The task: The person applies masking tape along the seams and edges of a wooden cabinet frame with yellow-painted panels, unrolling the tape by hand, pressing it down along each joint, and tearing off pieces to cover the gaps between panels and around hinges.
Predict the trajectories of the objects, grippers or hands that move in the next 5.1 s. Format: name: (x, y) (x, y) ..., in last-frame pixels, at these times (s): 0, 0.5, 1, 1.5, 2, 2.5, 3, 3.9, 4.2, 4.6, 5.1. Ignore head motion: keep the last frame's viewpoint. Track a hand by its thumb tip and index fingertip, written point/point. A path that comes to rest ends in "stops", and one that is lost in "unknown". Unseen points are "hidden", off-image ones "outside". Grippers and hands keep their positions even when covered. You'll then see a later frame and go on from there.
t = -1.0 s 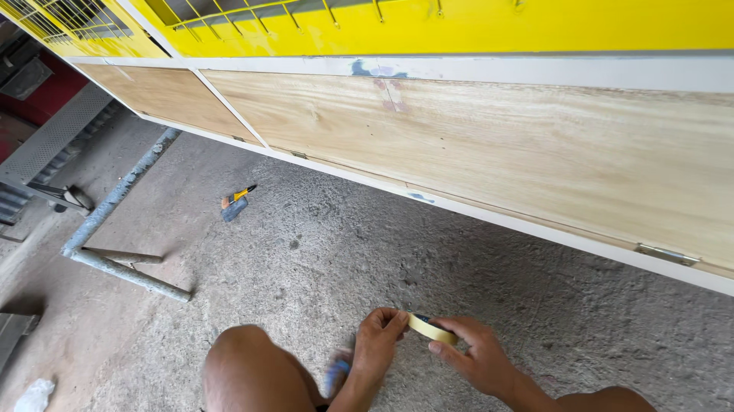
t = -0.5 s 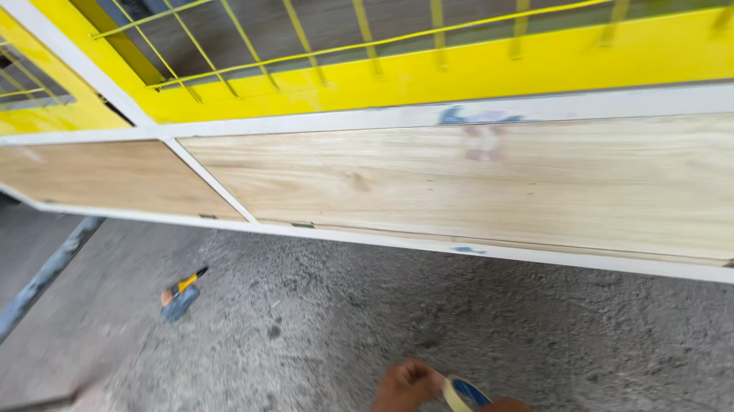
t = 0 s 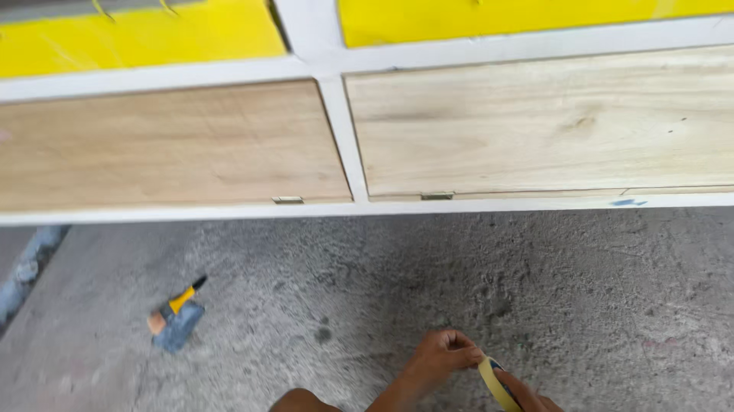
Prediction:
roll of masking tape: (499, 385) (368, 304) (360, 267) (359, 207) (361, 187) (360, 183) (362, 187) (368, 187) (366, 191) (360, 193) (359, 193)
left hand: (480, 350)/(476, 350) (352, 268)/(355, 273) (324, 224)/(320, 228) (327, 110)/(316, 102) (339, 63)/(331, 69) (344, 50)/(328, 57) (335, 51)/(322, 61) (329, 49)/(310, 49) (326, 125)/(331, 113) (290, 119)/(328, 95) (293, 92)/(328, 74)
right hand: (491, 396)/(492, 361) (357, 329)/(366, 292) (354, 287)/(360, 243) (347, 221)/(356, 178) (342, 200)/(362, 160) (338, 201)/(358, 153) (344, 206)/(357, 149) (350, 206)/(360, 144) (346, 209)/(353, 144) (332, 209)/(343, 144) (328, 209)/(339, 144)

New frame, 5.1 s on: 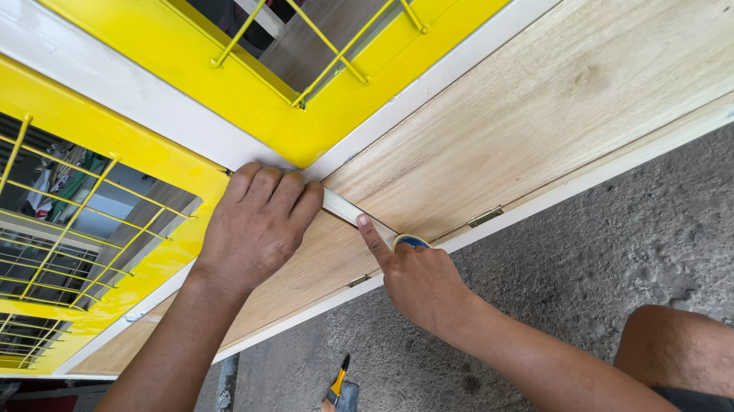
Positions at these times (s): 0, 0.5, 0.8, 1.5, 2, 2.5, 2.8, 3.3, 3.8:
roll of masking tape: (412, 246) (410, 245) (412, 243) (415, 238) (414, 246) (459, 271) (457, 265) stops
left hand: (303, 207)/(319, 179) (333, 223)/(343, 186) (320, 235)/(346, 197) (329, 216)/(329, 168) (367, 248)/(378, 203) (361, 245)/(374, 204) (358, 245)/(372, 205) (356, 247)/(379, 213) (358, 244)/(381, 212)
right hand: (392, 273)/(372, 214) (398, 273)/(373, 213) (401, 272)/(376, 212) (404, 259)/(385, 203) (402, 266)/(390, 218) (432, 294)/(417, 246) (433, 288)/(412, 237) stops

